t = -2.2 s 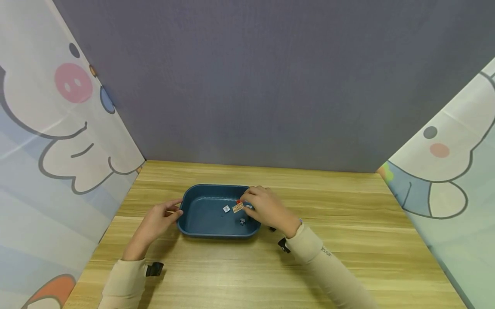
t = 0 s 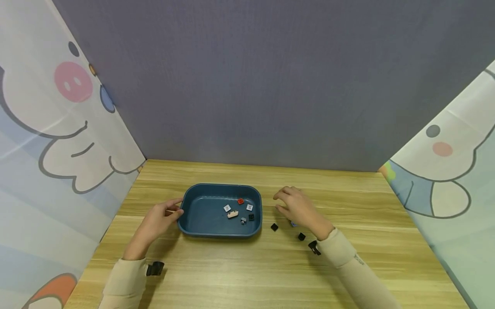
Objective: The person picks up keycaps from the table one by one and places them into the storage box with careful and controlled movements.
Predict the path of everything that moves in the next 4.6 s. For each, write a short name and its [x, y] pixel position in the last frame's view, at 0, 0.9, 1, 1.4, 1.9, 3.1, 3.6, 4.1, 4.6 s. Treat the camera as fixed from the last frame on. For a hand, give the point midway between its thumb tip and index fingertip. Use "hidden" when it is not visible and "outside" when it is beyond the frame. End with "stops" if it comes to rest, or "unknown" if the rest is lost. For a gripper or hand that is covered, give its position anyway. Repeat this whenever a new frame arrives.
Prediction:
long blue patterned keycap: [294, 225] [294, 225] [294, 225] [296, 223] [295, 221] [266, 199] [245, 198] [242, 208] [242, 208]
right hand: [275, 206] [304, 222] [304, 223] [303, 224] [303, 224] [272, 202] [250, 200] [244, 200] [253, 200]

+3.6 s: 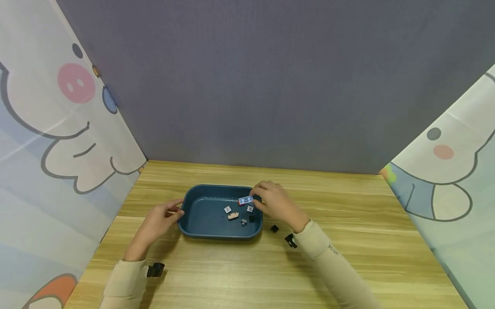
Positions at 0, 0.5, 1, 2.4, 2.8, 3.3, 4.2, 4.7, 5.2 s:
black square keycap: [292, 219] [292, 219] [292, 219] [292, 219] [292, 218] [291, 220] [288, 213] [269, 202] [242, 205]
right hand: [250, 201] [245, 202] [254, 202] [295, 219] [296, 222] [295, 224] [291, 217] [271, 206] [242, 209]

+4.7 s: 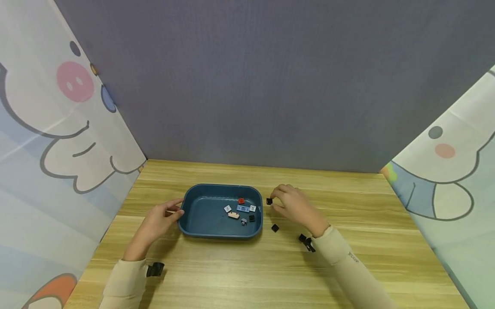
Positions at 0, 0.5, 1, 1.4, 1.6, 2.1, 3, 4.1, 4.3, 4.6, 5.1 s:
black square keycap: [269, 201] [242, 204] [228, 209] [240, 230] stops
black square keycap: [275, 227] [275, 227] [275, 227] [275, 227] [275, 227] [275, 227] [275, 227] [276, 225] [276, 222] [275, 215] [259, 208]
right hand: [271, 206] [242, 209] [228, 213] [233, 212] [238, 212] [256, 214] [277, 225] [278, 227] [278, 224] [277, 217] [259, 212]

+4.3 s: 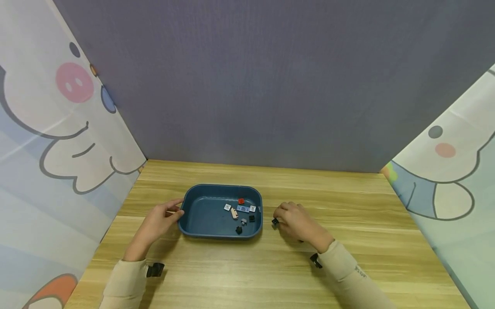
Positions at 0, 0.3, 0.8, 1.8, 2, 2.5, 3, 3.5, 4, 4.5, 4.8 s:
black square keycap: [275, 222] [275, 215] [258, 208] [245, 230] stops
black square keycap: [301, 240] [301, 240] [301, 240] [301, 240] [301, 240] [301, 240] [301, 240] [301, 240] [300, 237] [295, 229] [284, 220]
right hand: [277, 225] [276, 218] [259, 213] [259, 214] [265, 214] [284, 221] [301, 234] [304, 242] [303, 242] [297, 234] [285, 224]

